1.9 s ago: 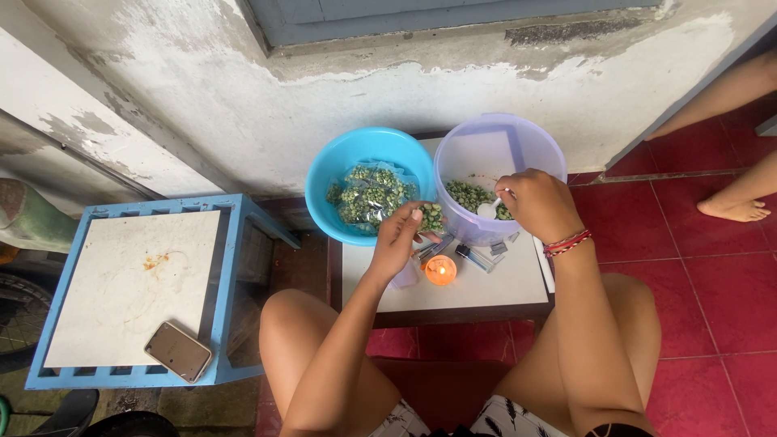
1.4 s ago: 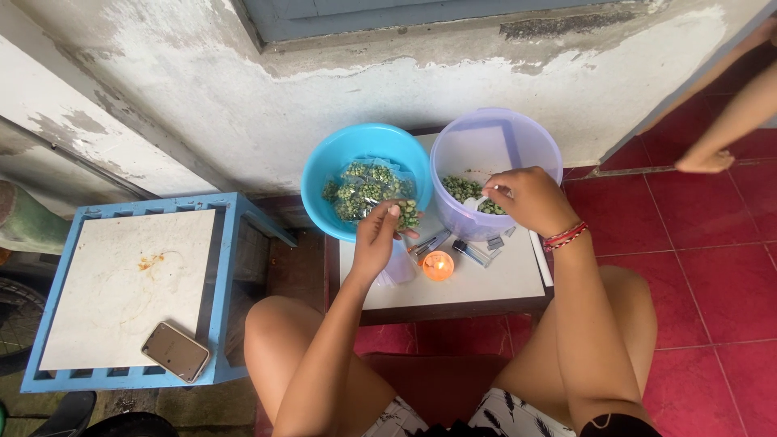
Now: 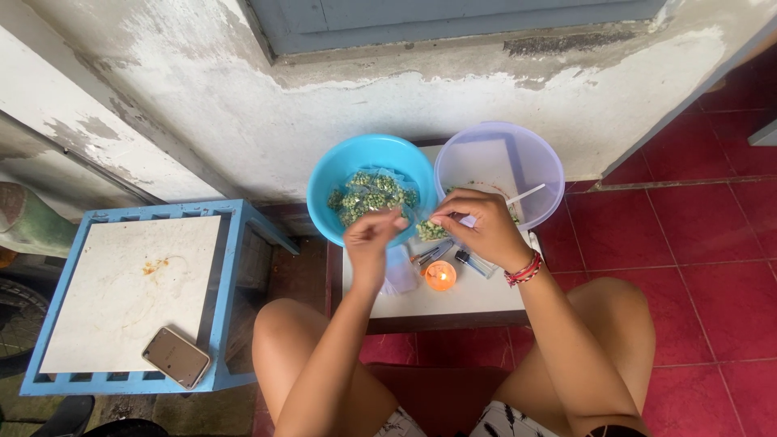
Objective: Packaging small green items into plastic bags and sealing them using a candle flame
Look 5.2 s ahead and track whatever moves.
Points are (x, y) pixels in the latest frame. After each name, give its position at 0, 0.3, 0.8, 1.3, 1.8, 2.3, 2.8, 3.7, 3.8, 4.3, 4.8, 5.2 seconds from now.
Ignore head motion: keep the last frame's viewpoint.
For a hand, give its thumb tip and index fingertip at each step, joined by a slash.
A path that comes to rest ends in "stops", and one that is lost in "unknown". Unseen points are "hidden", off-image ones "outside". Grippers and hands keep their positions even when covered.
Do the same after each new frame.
small clear plastic bag of green pieces: (429, 228) (430, 233) (435, 249) (444, 271) (442, 326) (449, 327) (453, 325) (448, 315) (446, 317) (445, 314) (448, 335) (448, 328)
left hand: (404, 215)/(397, 212) (420, 233)/(399, 203) (437, 244)/(430, 226) (445, 267)/(442, 255) (437, 313)/(439, 311) (443, 312)/(447, 305) (442, 309)/(449, 299) (441, 304)/(443, 294) (443, 305)/(440, 287) (439, 302)/(440, 299) (443, 326)/(446, 322) (440, 313)/(442, 311)
right hand: (434, 217)/(434, 219) (433, 220)/(433, 223) (432, 230)/(429, 233) (443, 261)/(441, 259) (444, 310)/(444, 305) (451, 313)/(447, 304) (461, 303)/(455, 295) (456, 304)/(455, 293) (455, 306)/(454, 295) (456, 305)/(454, 289) (451, 322)/(448, 316) (455, 313)/(455, 311)

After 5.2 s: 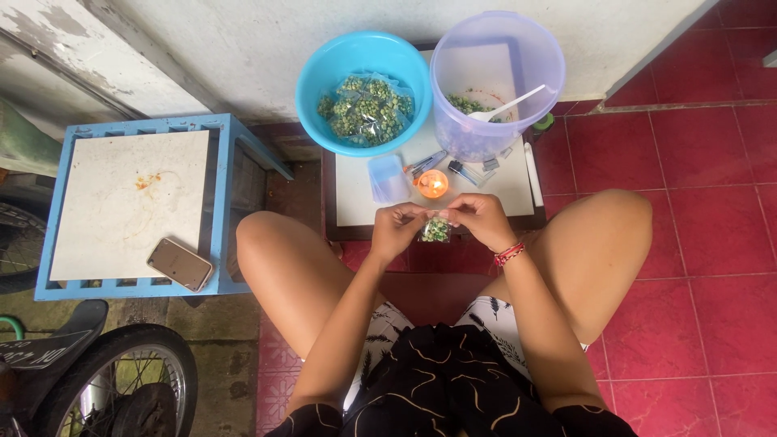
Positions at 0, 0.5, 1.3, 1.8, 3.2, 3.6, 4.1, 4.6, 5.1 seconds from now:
small clear plastic bag of green pieces: (436, 227) (430, 222) (433, 216) (429, 214) (431, 209) (434, 208) (438, 208) (432, 207) (431, 204)
left hand: (429, 214)/(431, 212) (421, 206)/(425, 205) (429, 211)/(429, 217) (424, 207)/(422, 217) (423, 199)/(424, 210) (424, 200)/(426, 209) (430, 199)/(433, 208) (424, 199)/(426, 209) (422, 200)/(422, 210)
right hand: (443, 214)/(443, 212) (445, 208)/(442, 205) (447, 201)/(445, 198) (441, 206)/(438, 208) (443, 199)/(439, 200) (445, 199)/(442, 199) (450, 196)/(447, 198) (443, 196)/(442, 198) (442, 193)/(439, 193)

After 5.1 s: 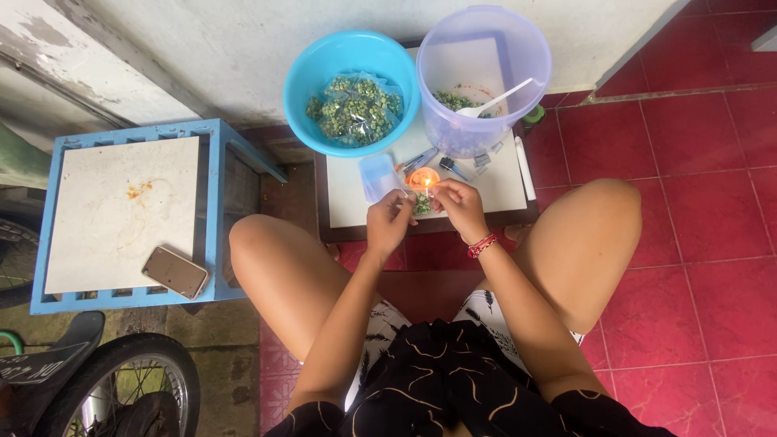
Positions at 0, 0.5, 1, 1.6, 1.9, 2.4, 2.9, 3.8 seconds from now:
small clear plastic bag of green pieces: (421, 202) (428, 205) (433, 216) (424, 221) (423, 219) (421, 212) (421, 209) (418, 204)
left hand: (412, 198)/(412, 208) (423, 205)/(422, 205) (428, 212)/(426, 217) (422, 210)/(421, 216) (419, 209)/(417, 216) (414, 200)/(415, 211) (413, 198)/(416, 210) (407, 194)/(406, 204)
right hand: (432, 190)/(429, 190) (454, 181)/(451, 186) (439, 203)/(443, 215) (434, 209)/(443, 227) (435, 206)/(444, 229) (432, 197)/(433, 217) (431, 198)/(432, 211) (430, 198)/(432, 210)

